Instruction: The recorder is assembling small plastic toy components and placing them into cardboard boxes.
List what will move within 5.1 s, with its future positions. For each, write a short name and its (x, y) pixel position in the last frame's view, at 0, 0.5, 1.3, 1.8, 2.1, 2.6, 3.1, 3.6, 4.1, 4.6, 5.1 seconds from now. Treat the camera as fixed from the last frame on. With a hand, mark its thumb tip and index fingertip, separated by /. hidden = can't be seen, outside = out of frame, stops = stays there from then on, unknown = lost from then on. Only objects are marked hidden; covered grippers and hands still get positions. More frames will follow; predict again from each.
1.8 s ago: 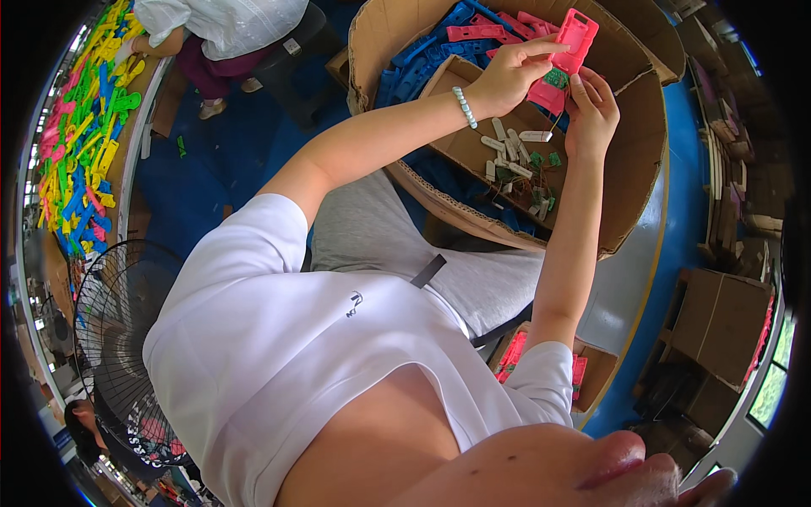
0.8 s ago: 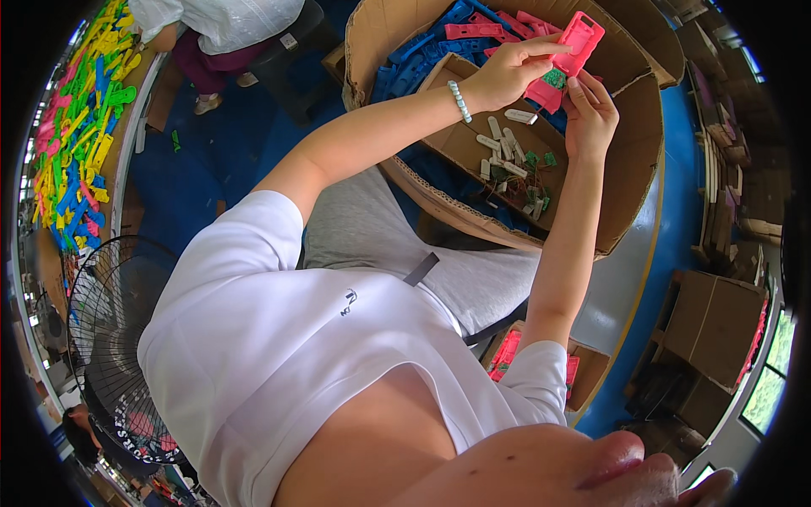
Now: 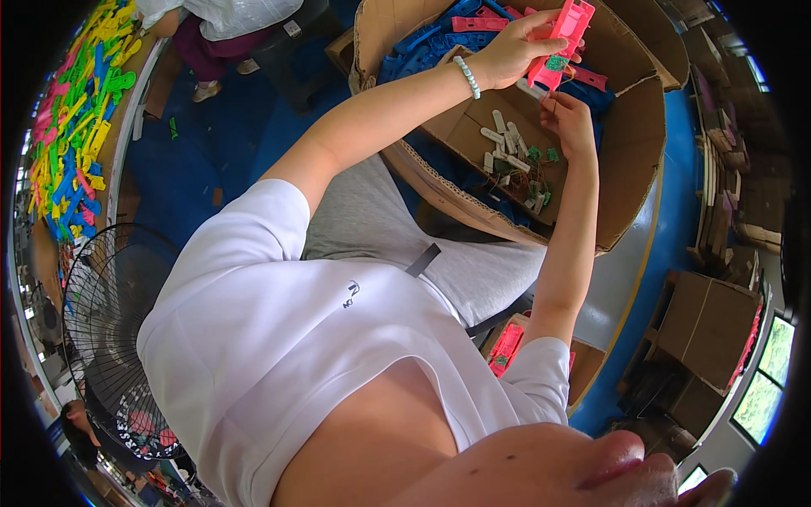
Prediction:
pink plastic toy casing: (561, 46) (557, 78) (560, 75) (562, 94) (564, 93) (559, 74) (574, 79) (581, 135) (599, 231) (568, 350) (592, 367)
green circuit board with wired white part: (556, 62) (545, 88) (545, 89) (551, 106) (549, 102) (545, 86) (554, 92) (584, 131) (605, 247) (560, 366) (584, 381)
left hand: (566, 37)/(580, 22) (573, 67)/(583, 64) (570, 65)/(580, 57) (575, 75)/(590, 85) (574, 67)/(590, 92) (569, 60)/(561, 63) (577, 75)/(579, 61) (609, 96)/(610, 94) (627, 188)/(630, 204) (548, 329)/(555, 325) (531, 325)/(540, 316)
right hand: (543, 92)/(538, 95) (613, 80)/(621, 75) (606, 81)/(604, 66) (611, 78)/(613, 67) (600, 78)/(609, 65) (579, 82)/(581, 63) (585, 67)/(586, 59) (584, 138)/(600, 133) (562, 267)/(571, 273) (511, 339)/(530, 344) (573, 382)/(579, 382)

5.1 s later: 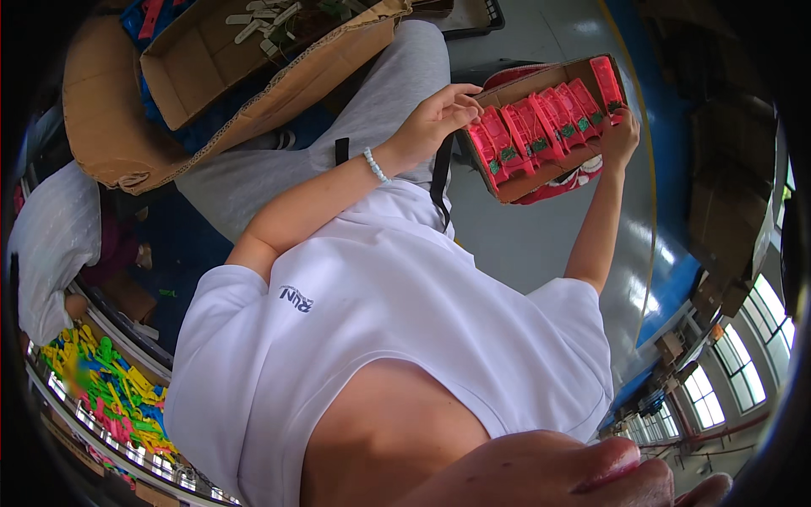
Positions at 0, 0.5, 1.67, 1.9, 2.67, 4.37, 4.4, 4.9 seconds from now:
pink plastic toy casing: (608, 86) (589, 80) (590, 86) (590, 86) (590, 86) hidden hidden hidden
green circuit board with wired white part: (615, 108) (599, 97) (597, 98) (597, 98) (597, 98) hidden hidden hidden
left hand: (472, 109)/(479, 89) (422, 107)/(434, 95) (174, 106)/(176, 72) (210, 109)/(216, 80) (202, 75)/(214, 42) outside unknown
right hand: (609, 114)/(616, 109) (598, 105)/(601, 97) (529, 140)/(532, 134) (525, 141)/(528, 138) (524, 147)/(525, 144) outside outside outside

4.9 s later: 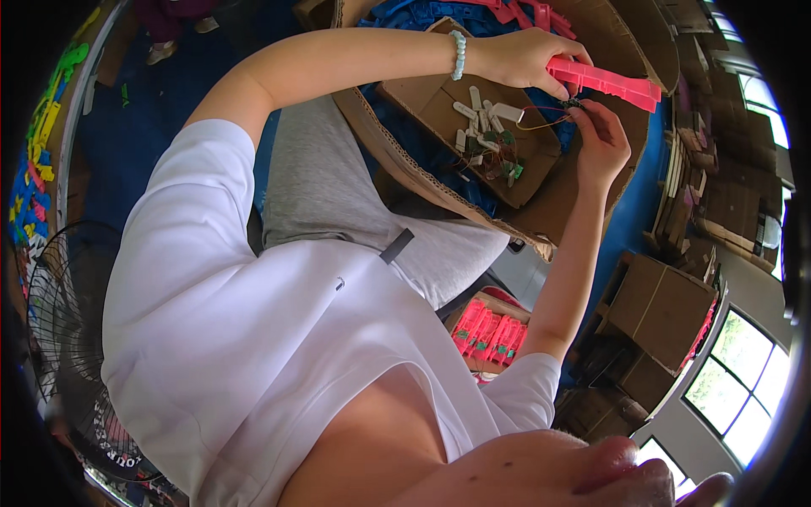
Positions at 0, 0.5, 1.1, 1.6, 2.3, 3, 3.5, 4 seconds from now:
pink plastic toy casing: (604, 82) (592, 4) (576, 24) (565, 40) (563, 39) (575, 46) (571, 41) (568, 42)
green circuit board with wired white part: (572, 104) (578, 51) (556, 55) (578, 69) (544, 50) (558, 56) (559, 48) (554, 50)
left hand: (567, 97)/(588, 71) (586, 38)/(584, 14) (562, 19)/(577, 20) (564, 16)/(574, 30) (562, 27)/(566, 24) (563, 41)/(575, 27) (563, 32)/(575, 22) (559, 31)/(575, 23)
right hand: (575, 109)/(583, 100) (595, 64)/(593, 58) (575, 61)/(572, 55) (588, 72)/(585, 69) (561, 56)/(556, 53) (571, 62)/(575, 61) (575, 66)/(563, 59) (525, 81)/(513, 74)

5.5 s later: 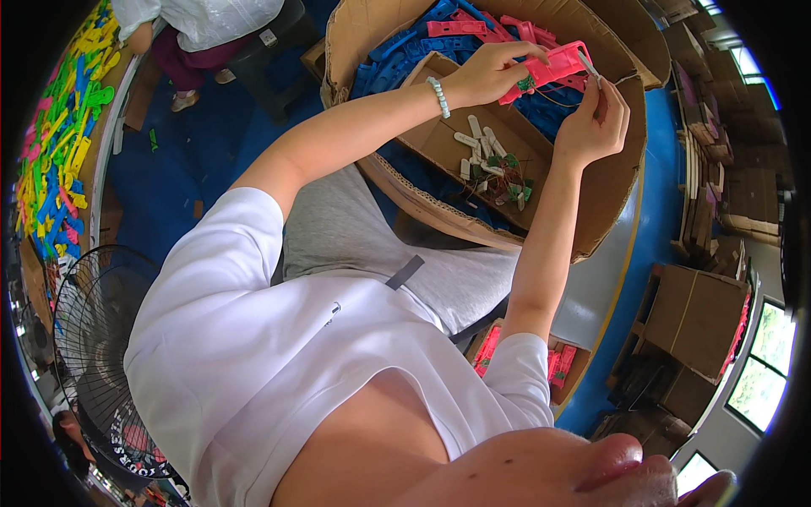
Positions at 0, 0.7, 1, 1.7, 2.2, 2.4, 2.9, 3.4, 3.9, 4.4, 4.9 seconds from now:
pink plastic toy casing: (545, 71) (551, 92) (550, 96) (552, 83) (555, 80) (551, 59) (548, 60) (560, 59) (572, 257) (550, 374) (550, 365)
green circuit board with wired white part: (523, 82) (533, 98) (534, 99) (531, 93) (538, 88) (536, 69) (530, 64) (548, 72) (556, 293) (538, 381) (555, 378)
left hand: (526, 68)/(546, 62) (536, 80)/(557, 69) (537, 81)/(565, 84) (531, 76)/(551, 66) (542, 77)/(549, 65) (537, 58)/(544, 47) (528, 51)/(538, 50) (548, 64)/(556, 47) (569, 281)/(622, 252) (441, 285)/(461, 285) (423, 262)/(436, 261)
right hand: (595, 80)/(602, 79) (605, 88)/(613, 69) (589, 86)/(597, 75) (570, 80)/(570, 68) (573, 78)/(574, 68) (550, 81)/(554, 62) (539, 74)/(543, 62) (524, 102)/(554, 75) (591, 280)/(623, 269) (537, 377)/(545, 386) (550, 386)/(561, 382)

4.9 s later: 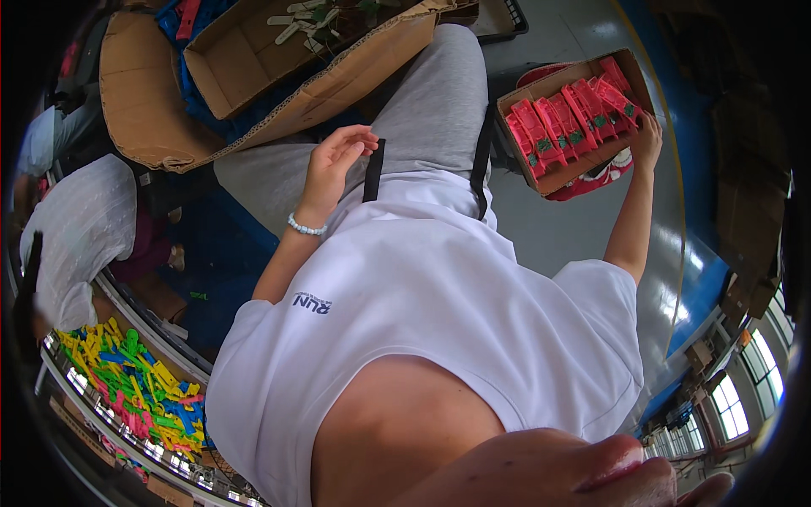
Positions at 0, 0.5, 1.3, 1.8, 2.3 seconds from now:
small cardboard box of pink casings: (575, 123) (576, 122) (565, 117) (562, 115) (548, 104)
left hand: (361, 144)/(372, 130) (377, 138)/(387, 127) (368, 133)/(375, 120) (522, 153)/(536, 152) (515, 159)/(523, 161)
right hand: (633, 122)/(640, 110) (642, 110)/(655, 103) (595, 167)/(598, 173) (587, 159)/(596, 171) (582, 159)/(593, 171)

